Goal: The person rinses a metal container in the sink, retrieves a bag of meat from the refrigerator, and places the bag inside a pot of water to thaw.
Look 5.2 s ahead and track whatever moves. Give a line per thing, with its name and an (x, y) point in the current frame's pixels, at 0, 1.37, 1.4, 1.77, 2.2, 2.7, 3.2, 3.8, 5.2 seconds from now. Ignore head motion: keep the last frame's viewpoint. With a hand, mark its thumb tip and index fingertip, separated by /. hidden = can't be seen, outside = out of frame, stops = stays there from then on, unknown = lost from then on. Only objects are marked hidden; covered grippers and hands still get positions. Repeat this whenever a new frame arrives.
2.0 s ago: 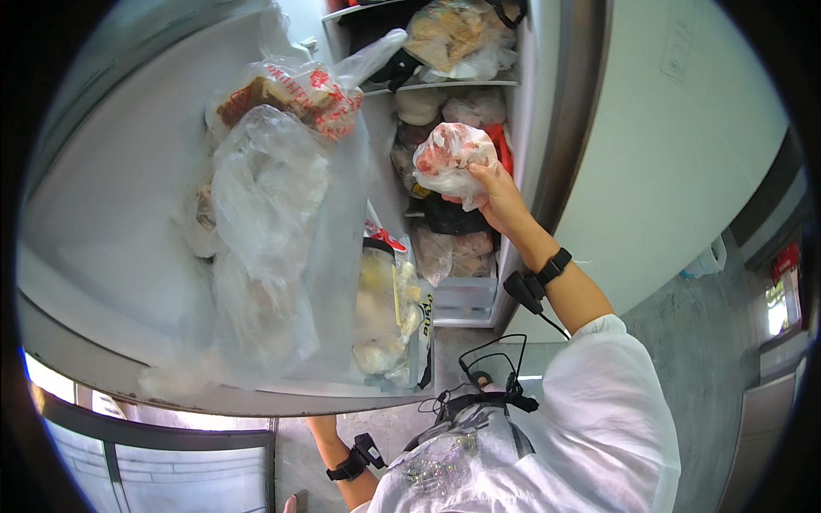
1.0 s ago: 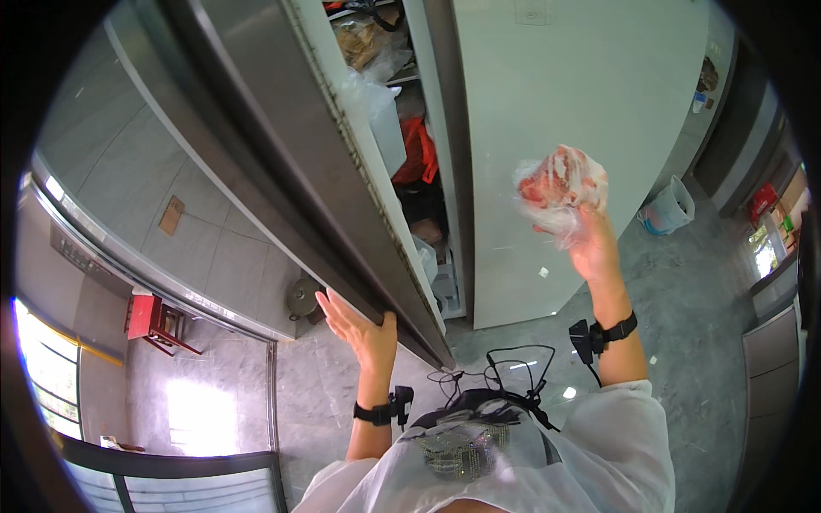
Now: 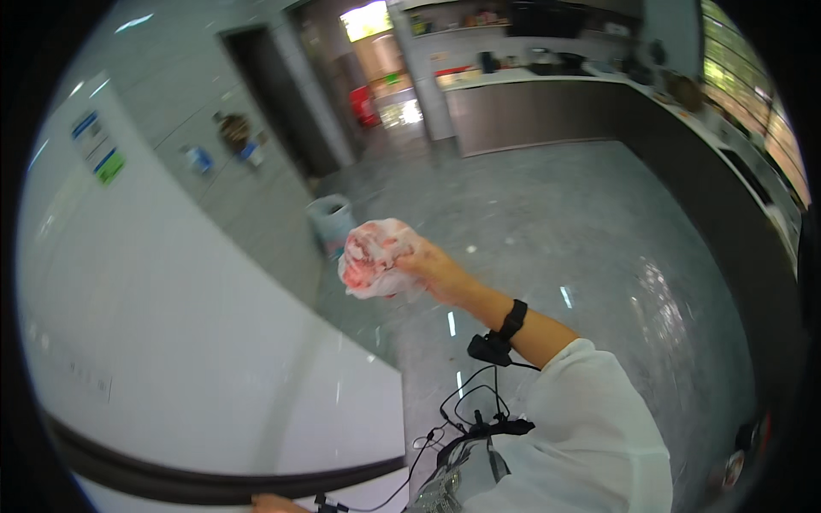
plastic bag of meat: (381, 258) (670, 241) (675, 240) (716, 211) (734, 198) (736, 172) (755, 174) (775, 199) hidden
left hand: outside (655, 249)/(649, 222) (661, 247)/(656, 222) (706, 213)/(703, 202) (726, 196)/(724, 190) (733, 171)/(732, 168) (750, 170)/(751, 171) (773, 196)/(774, 197) unknown
right hand: (405, 260)/(388, 241) (681, 247)/(675, 237) (685, 246)/(679, 237) (722, 217)/(717, 215) (739, 198)/(735, 201) (741, 172)/(738, 177) (758, 174)/(756, 182) (779, 198)/(776, 205) unknown

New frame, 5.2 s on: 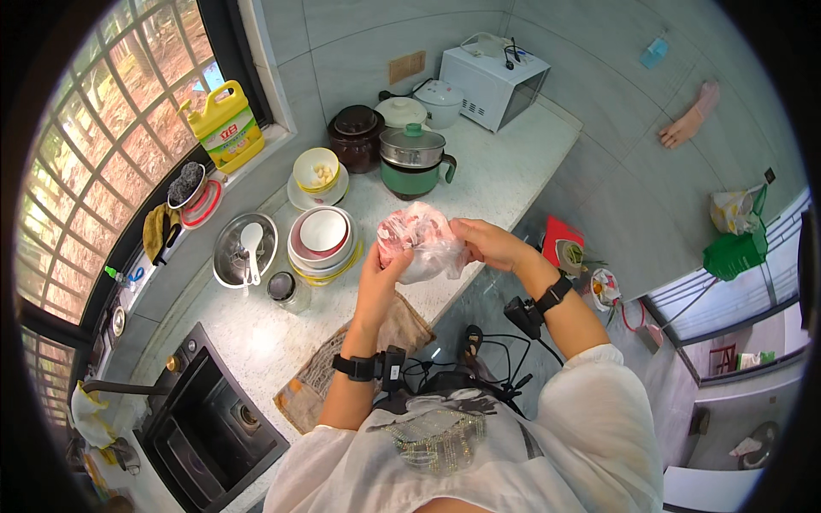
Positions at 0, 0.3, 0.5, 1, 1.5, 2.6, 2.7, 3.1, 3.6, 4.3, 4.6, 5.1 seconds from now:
plastic bag of meat: (419, 241) (409, 192) (410, 169) (405, 147) (404, 147) (485, 153) (486, 151) (451, 145) (301, 232) (274, 258) (264, 274) (378, 168)
steel steamer with glass lid: (412, 145) (412, 145) (412, 145) (402, 160) (403, 159) (493, 146) (493, 143) (464, 129) (331, 200) (312, 229) stops
left hand: (407, 252)/(403, 235) (392, 196)/(395, 186) (397, 175)/(398, 168) (399, 153)/(397, 151) (396, 154)/(393, 152) (478, 153)/(475, 154) (479, 151)/(474, 150) (446, 148)/(435, 142) (293, 249)/(288, 238) (266, 277)/(265, 267) (258, 296)/(251, 286) (376, 174)/(365, 181)
right hand: (454, 221)/(438, 237) (461, 144)/(452, 166) (450, 129)/(446, 141) (416, 128)/(412, 134) (412, 138)/(402, 134) (506, 138)/(504, 137) (509, 137)/(509, 135) (480, 117)/(482, 116) (349, 173)/(354, 168) (324, 201)/(333, 204) (330, 192)/(341, 200) (429, 153)/(436, 147)

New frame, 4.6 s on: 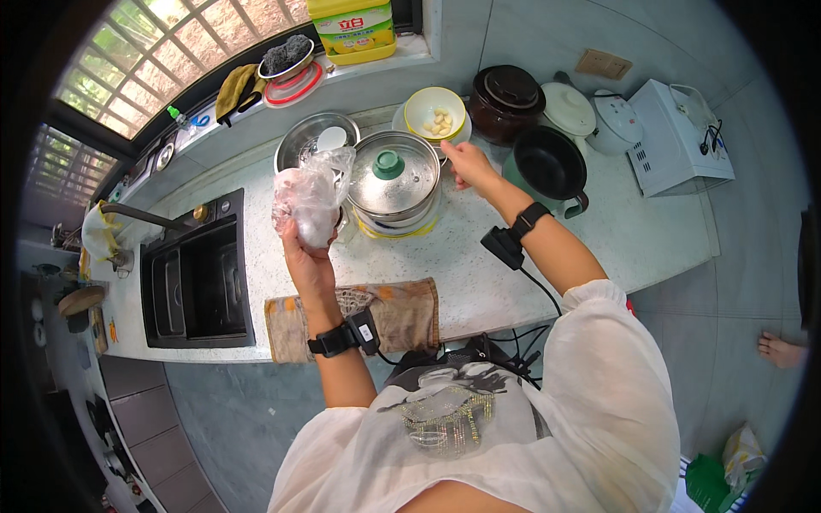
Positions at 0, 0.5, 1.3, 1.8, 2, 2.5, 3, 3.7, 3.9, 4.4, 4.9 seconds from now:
plastic bag of meat: (310, 200) (504, 160) (551, 189) (554, 187) (550, 188) (546, 196) (542, 222) (289, 456) (237, 482) (168, 441) (133, 356)
green pot with black handle: (546, 167) (545, 171) (542, 185) (550, 188) (550, 188) (541, 192) (535, 212) (281, 451) (228, 485) (160, 450) (127, 360)
left hand: (291, 221)/(294, 201) (496, 168)/(482, 162) (548, 189)/(527, 180) (544, 183)/(526, 173) (537, 211)/(518, 217) (542, 220)/(539, 242) (521, 245)/(520, 262) (289, 469)/(304, 465) (239, 494)/(255, 496) (170, 459)/(183, 468) (135, 372)/(144, 383)
right hand: (442, 145)/(449, 159) (571, 172)/(582, 171) (544, 236)/(539, 231) (558, 239)/(552, 239) (574, 204)/(572, 199) (557, 213)/(556, 212) (604, 186)/(596, 189) (288, 333)/(291, 330) (186, 367)/(197, 361) (137, 268)/(154, 264) (148, 210)/(165, 206)

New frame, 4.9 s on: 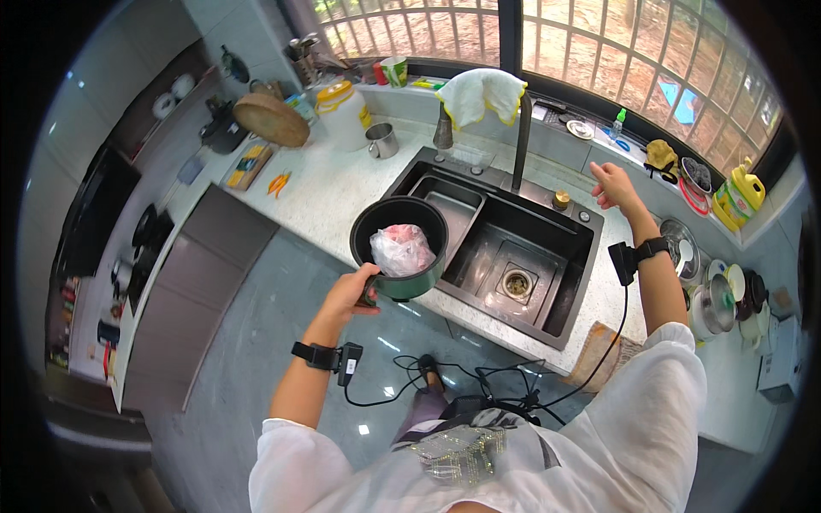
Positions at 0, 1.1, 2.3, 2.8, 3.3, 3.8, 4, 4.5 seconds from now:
plastic bag of meat: (402, 250) (437, 174) (445, 166) (442, 161) (441, 162) (448, 165) (442, 167) (434, 164)
green pot with black handle: (400, 246) (435, 175) (444, 167) (441, 162) (438, 162) (446, 165) (440, 167) (433, 165)
left hand: (375, 266)/(374, 289) (425, 194)/(424, 207) (436, 182)/(435, 196) (435, 177)/(435, 191) (434, 175)/(434, 188) (438, 179)/(438, 192) (433, 181)/(435, 193) (428, 179)/(429, 192)
right hand: (591, 163)/(594, 176) (557, 198)/(573, 208) (573, 200)/(587, 200) (588, 216)/(600, 218) (590, 219)/(601, 221) (590, 220)/(600, 224) (588, 224)/(596, 230) (586, 226)/(593, 232)

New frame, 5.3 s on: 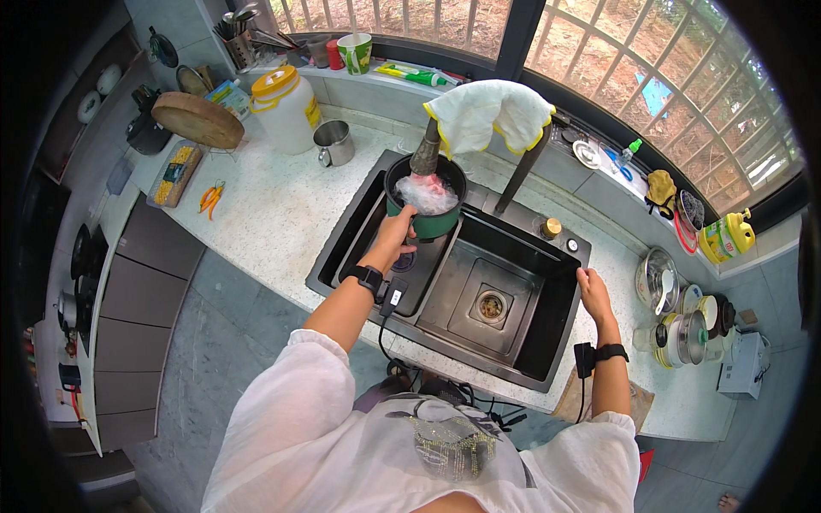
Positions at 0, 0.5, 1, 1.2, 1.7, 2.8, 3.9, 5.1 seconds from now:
plastic bag of meat: (426, 194) (410, 193) (413, 193) (415, 195) (421, 198) (426, 217) (594, 355) (611, 327)
green pot with black handle: (426, 195) (409, 194) (411, 195) (412, 196) (418, 199) (422, 219) (593, 356) (610, 327)
left hand: (415, 209)/(413, 224) (400, 210)/(401, 225) (402, 210)/(402, 225) (403, 212)/(403, 228) (404, 216)/(405, 233) (405, 243)/(404, 260) (568, 361)/(556, 371) (596, 339)/(575, 340)
right hand: (580, 270)/(582, 274) (577, 268)/(580, 274) (573, 269)/(578, 273) (570, 269)/(580, 268) (561, 241)/(573, 223) (542, 230)/(559, 226) (607, 381)/(602, 385) (621, 349)/(619, 351)

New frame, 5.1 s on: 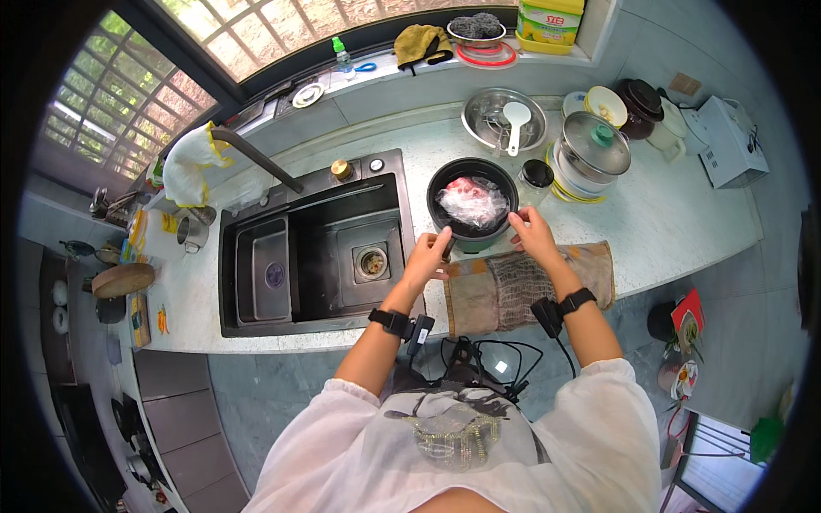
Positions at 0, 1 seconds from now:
left hand: (445, 230)/(441, 242) (224, 474)/(224, 466)
right hand: (510, 217)/(516, 218) (329, 248)/(336, 235)

